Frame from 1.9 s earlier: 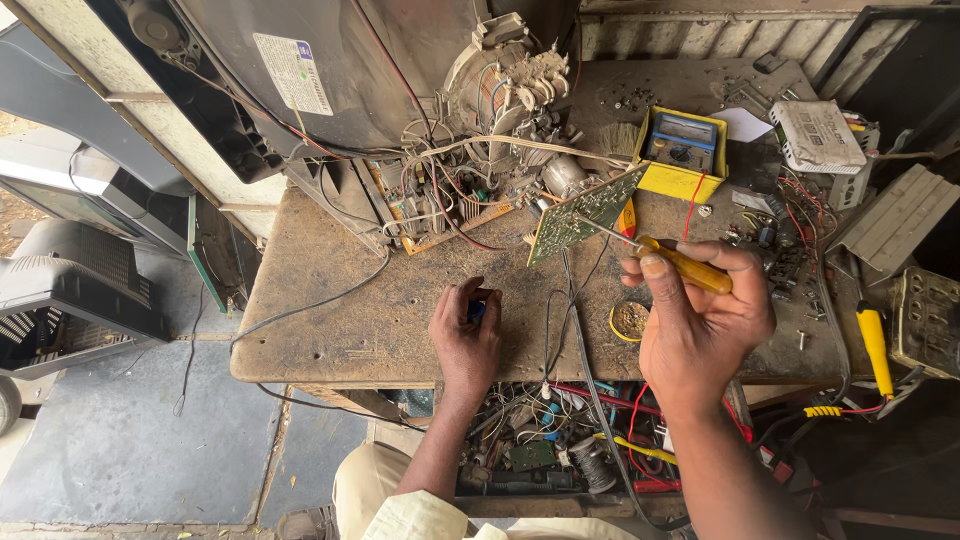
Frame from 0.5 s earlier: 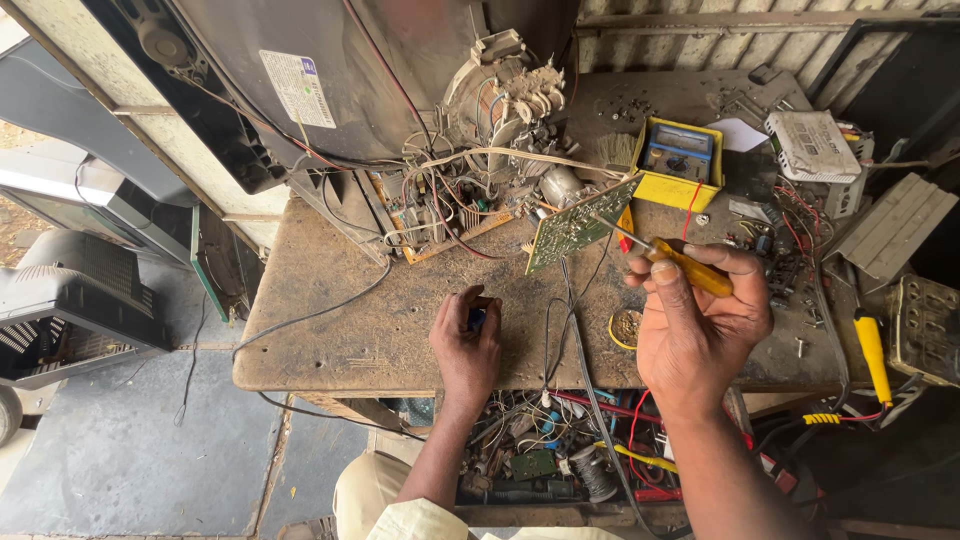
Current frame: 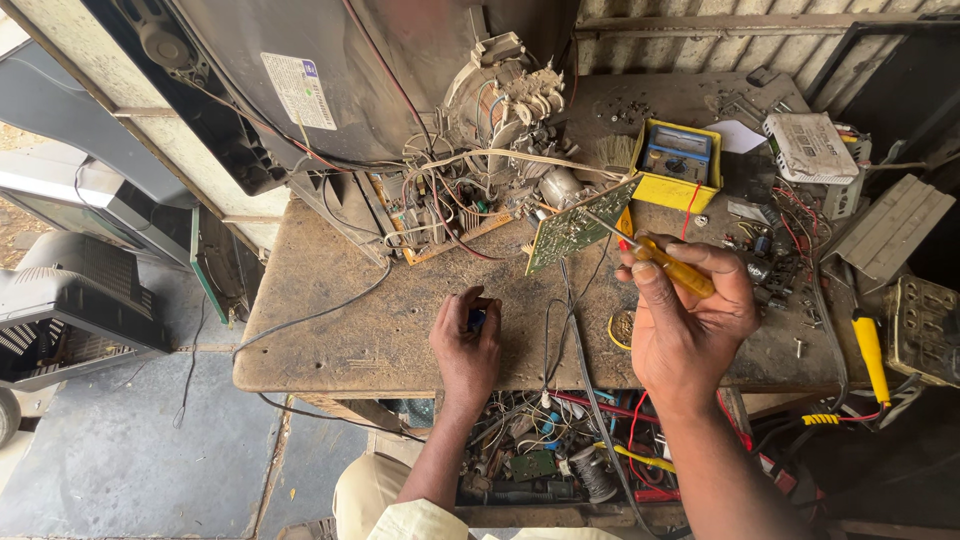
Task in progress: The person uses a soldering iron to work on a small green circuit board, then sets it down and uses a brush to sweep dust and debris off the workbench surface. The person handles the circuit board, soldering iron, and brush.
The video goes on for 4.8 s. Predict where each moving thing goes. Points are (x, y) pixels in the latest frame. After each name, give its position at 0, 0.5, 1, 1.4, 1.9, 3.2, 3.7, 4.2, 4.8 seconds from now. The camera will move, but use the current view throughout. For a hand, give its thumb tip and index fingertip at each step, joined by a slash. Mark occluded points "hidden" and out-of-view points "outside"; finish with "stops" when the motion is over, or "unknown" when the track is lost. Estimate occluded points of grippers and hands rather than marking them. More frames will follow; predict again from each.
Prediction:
small yellow-handled screwdriver: (648, 251) (650, 252) (659, 246) (658, 248) (653, 264) (628, 278) (685, 298) (648, 307) (648, 307)
right hand: (645, 270)/(674, 252) (659, 270)/(680, 251) (668, 257)/(677, 242) (665, 266)/(680, 256) (676, 277)/(679, 265) (624, 293)/(633, 274) (678, 305)/(681, 289) (817, 337)/(849, 331) (879, 381)/(888, 380)

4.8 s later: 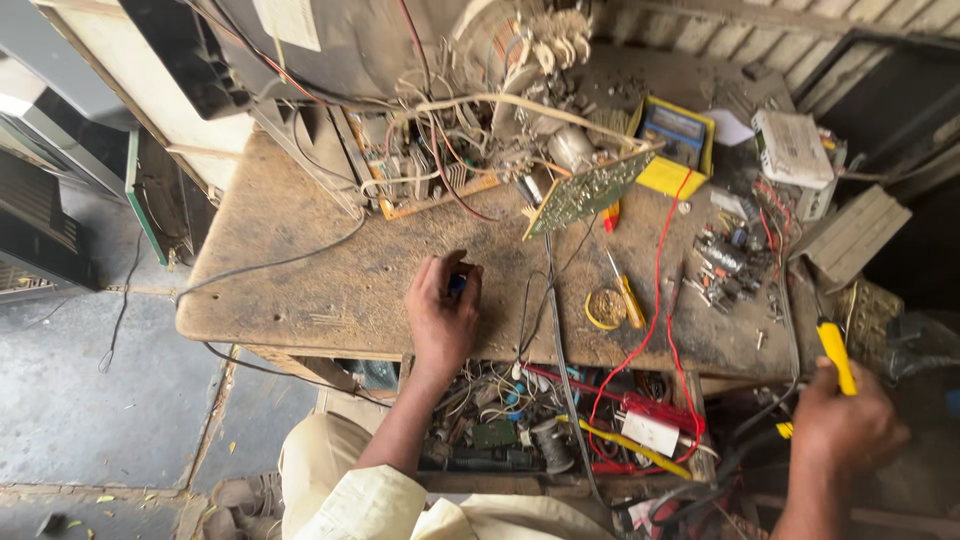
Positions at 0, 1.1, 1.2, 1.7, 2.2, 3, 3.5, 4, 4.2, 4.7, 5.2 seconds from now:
yellow soldering iron: (828, 330) (718, 316) (717, 314) (720, 294) (720, 290) (735, 287) (779, 259) (791, 251) (801, 248) (812, 242) (785, 290)
right hand: (828, 376)/(836, 376) (754, 351)/(764, 336) (751, 348)/(761, 333) (752, 333)/(765, 320) (749, 326)/(763, 315) (766, 319)/(778, 317) (837, 285)/(856, 279) (868, 280)/(880, 274) (904, 283)/(908, 265) (922, 279)/(936, 268) (903, 387)/(918, 346)

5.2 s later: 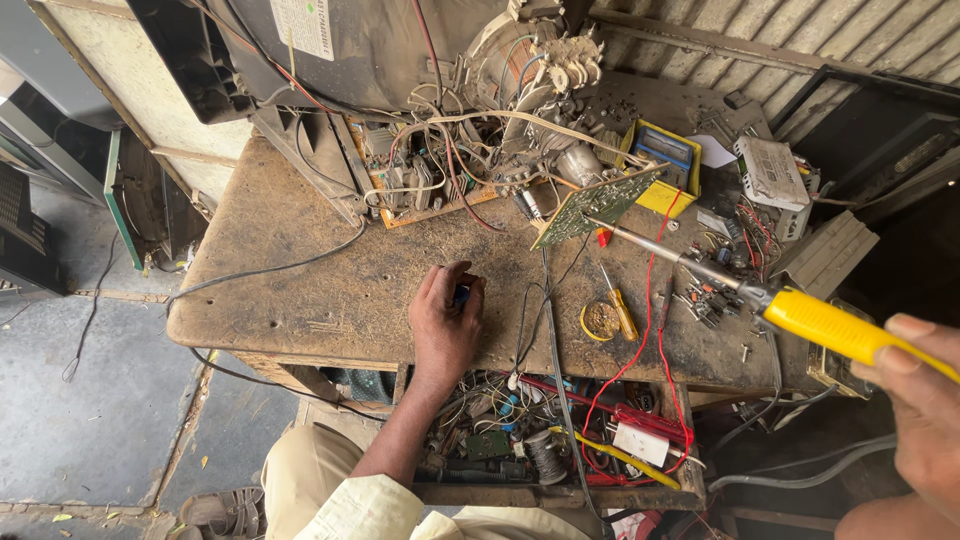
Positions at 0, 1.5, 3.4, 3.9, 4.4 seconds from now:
yellow soldering iron: (774, 305) (798, 273) hidden hidden (787, 267)
right hand: (884, 397)/(897, 359) (905, 315)/(908, 299) unknown

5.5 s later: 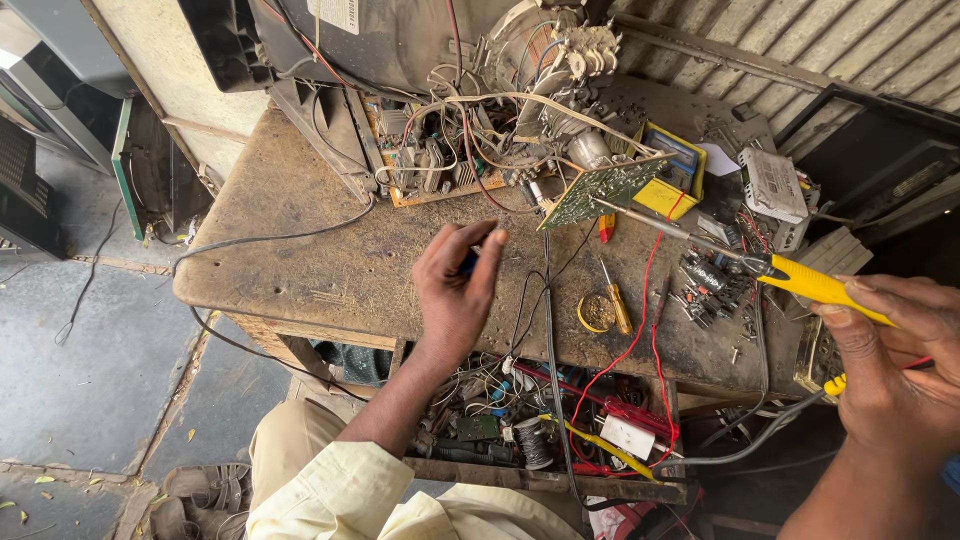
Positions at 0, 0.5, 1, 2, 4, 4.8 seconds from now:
yellow soldering iron: (774, 270) (808, 298) (755, 292) (755, 284) (822, 223) (835, 208)
small blue spool of solder wire: (466, 264) (452, 266) (454, 266) (455, 268) (466, 277) (548, 249)
left hand: (499, 236)/(495, 230) (477, 251)/(466, 238) (479, 255)/(469, 238) (477, 257)/(470, 239) (497, 258)/(481, 235) (571, 217)/(552, 183)
right hand: (837, 308)/(856, 311) (850, 334)/(872, 340) (792, 320)/(807, 317) (789, 313)/(806, 308) (900, 219)/(902, 212) (920, 210)/(908, 207)

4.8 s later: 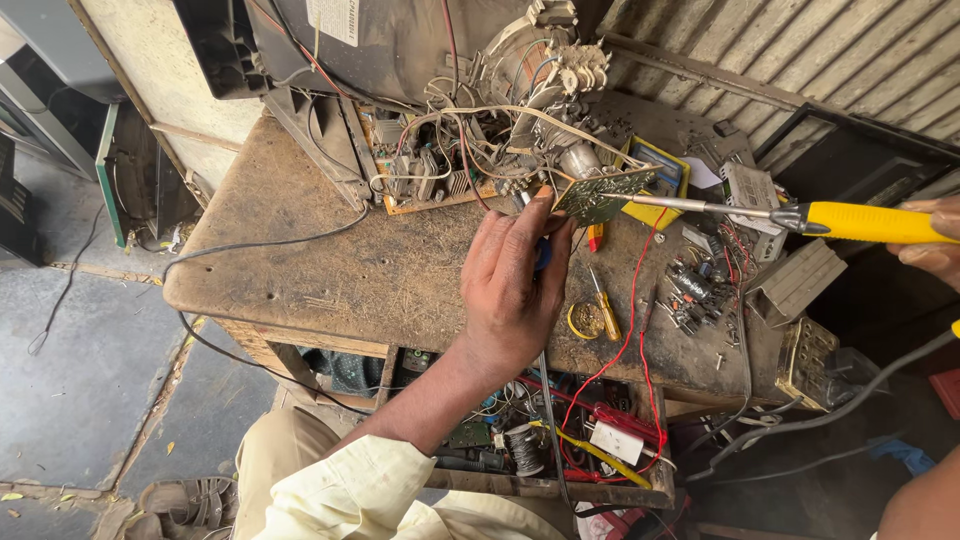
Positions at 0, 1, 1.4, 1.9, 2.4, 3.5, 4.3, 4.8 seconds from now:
yellow soldering iron: (810, 219) (802, 262) (821, 257) (816, 260) (805, 261) (824, 237) (825, 230) (813, 217)
small blue spool of solder wire: (543, 253) (537, 255) (537, 255) (539, 255) (541, 253) (426, 264) stops
left hand: (565, 223)/(547, 190) (564, 229)/(538, 191) (561, 230)/(536, 190) (564, 230)/(543, 188) (564, 226)/(545, 186) (445, 242)/(420, 223) (451, 242)/(427, 224) (453, 242)/(431, 225)
right hand: (887, 221)/(876, 219) (936, 307)/(926, 289) (932, 304)/(932, 290) (918, 308)/(924, 295) (908, 306)/(908, 298) (899, 275)/(898, 248) (869, 240)/(857, 214) (877, 229)/(867, 217)

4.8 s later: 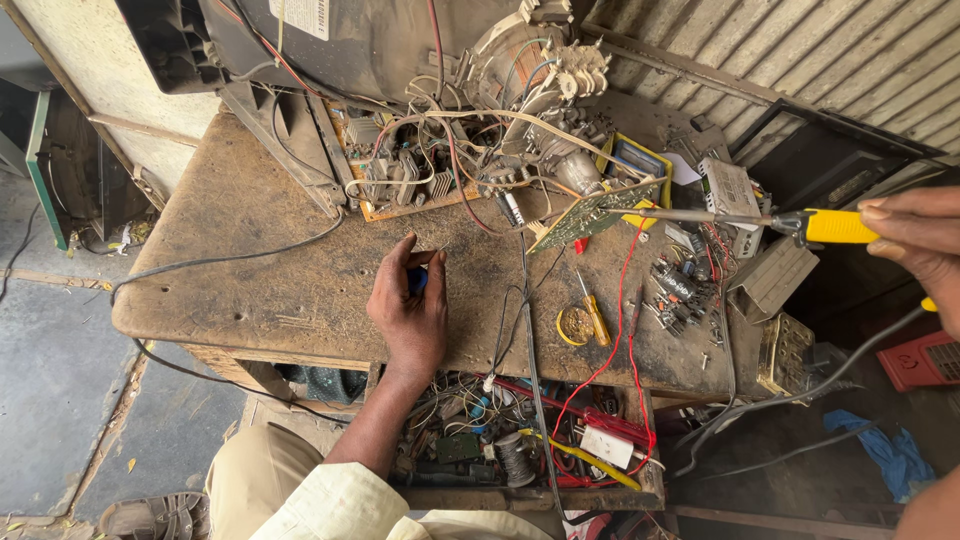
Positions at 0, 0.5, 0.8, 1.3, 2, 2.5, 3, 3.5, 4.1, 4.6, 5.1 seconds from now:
yellow soldering iron: (809, 225) (802, 231) (799, 231) (798, 234) (797, 238) (796, 242) stops
small blue spool of solder wire: (417, 279) (430, 301) (492, 314) (551, 278) (559, 271) stops
left hand: (440, 255)/(416, 237) (456, 268)/(424, 245) (523, 273)/(488, 249) (573, 246)/(547, 212) (584, 239)/(555, 201) stops
right hand: (873, 239)/(863, 227) (862, 245)/(864, 232) (859, 248)/(858, 228) (857, 247)/(854, 231) (854, 255)/(853, 238) (851, 261)/(853, 243) (852, 264)/(851, 245) stops

